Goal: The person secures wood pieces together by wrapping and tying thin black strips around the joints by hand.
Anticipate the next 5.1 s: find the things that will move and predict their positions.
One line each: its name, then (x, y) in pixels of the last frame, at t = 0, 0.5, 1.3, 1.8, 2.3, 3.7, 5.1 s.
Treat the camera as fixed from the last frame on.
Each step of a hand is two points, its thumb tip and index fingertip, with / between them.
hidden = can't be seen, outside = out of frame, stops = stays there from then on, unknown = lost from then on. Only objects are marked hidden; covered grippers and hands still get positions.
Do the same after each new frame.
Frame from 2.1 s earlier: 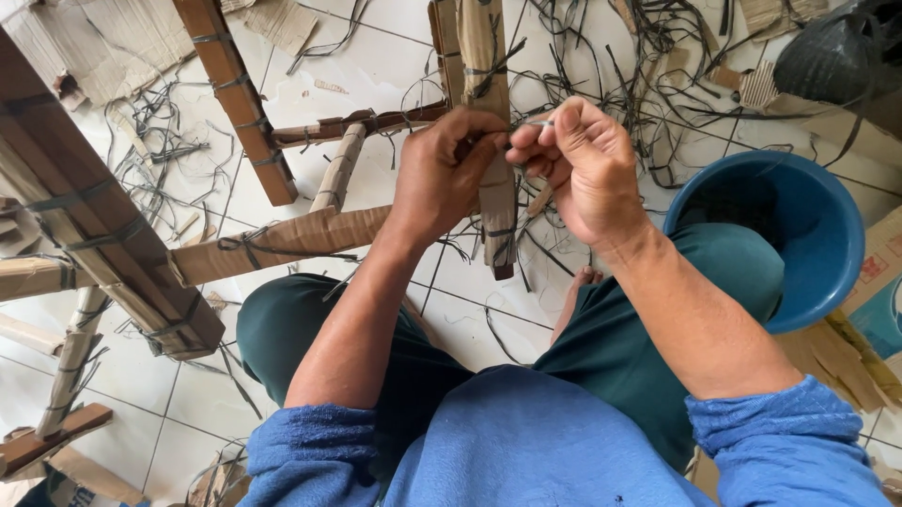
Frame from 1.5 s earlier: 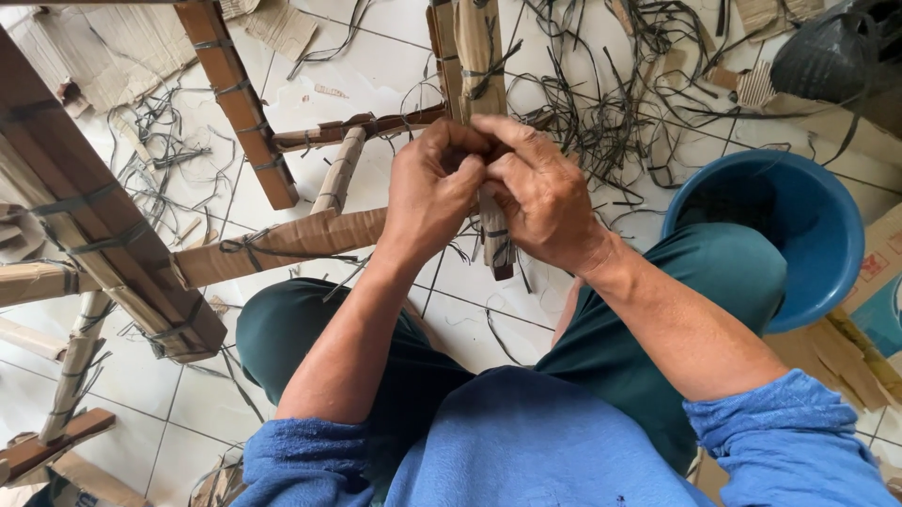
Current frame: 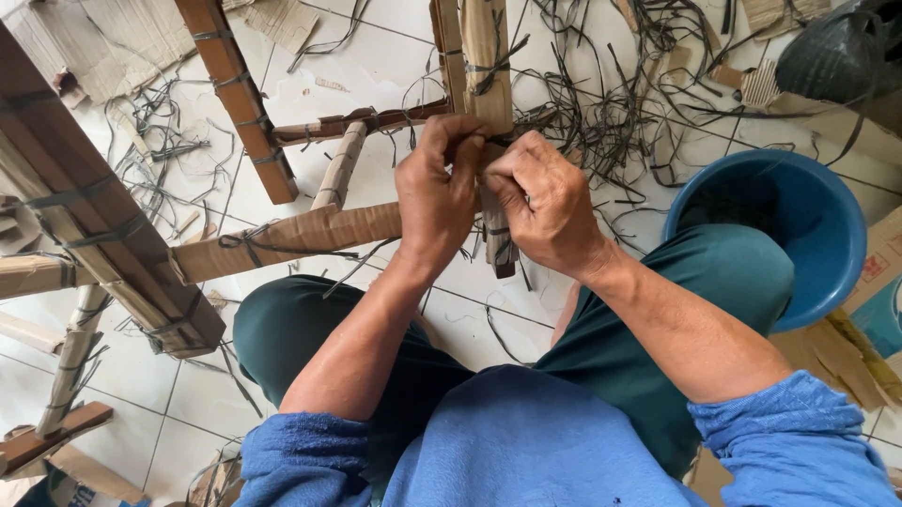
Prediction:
thin black tying strip: (490, 142) (503, 141) (495, 140) (497, 140) (497, 140) (512, 133) (516, 130)
left hand: (467, 137)/(479, 125) (494, 137)/(497, 134) (491, 147)/(492, 138) (491, 151)/(490, 146) (491, 139)/(489, 157) (505, 147)/(507, 141) (502, 149)/(507, 142)
right hand: (488, 168)/(490, 185) (515, 141)/(514, 157) (501, 141)/(498, 134) (504, 143)/(498, 138) (505, 143)/(505, 143) (520, 131)/(512, 125) (520, 133)/(526, 129)

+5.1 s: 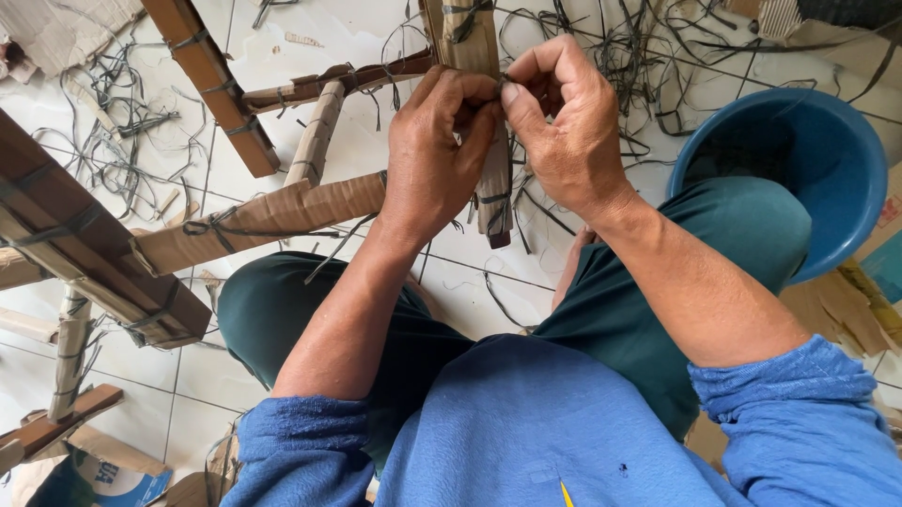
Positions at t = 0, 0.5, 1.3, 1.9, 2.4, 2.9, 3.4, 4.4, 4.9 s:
left hand: (487, 107)/(492, 98) (494, 105)/(492, 103) (496, 101)/(497, 99) (504, 101)/(503, 103) (507, 99)/(509, 102) (510, 99)/(513, 104) (514, 97)/(520, 94) (498, 102)/(510, 108) (502, 91)/(505, 101)
right hand: (506, 86)/(513, 81) (507, 75)/(505, 80) (512, 72)/(512, 83) (513, 72)/(513, 83) (514, 71)/(518, 87) (519, 66)/(520, 83) (526, 64)/(528, 81) (530, 59)/(526, 80) (527, 54)/(504, 57)

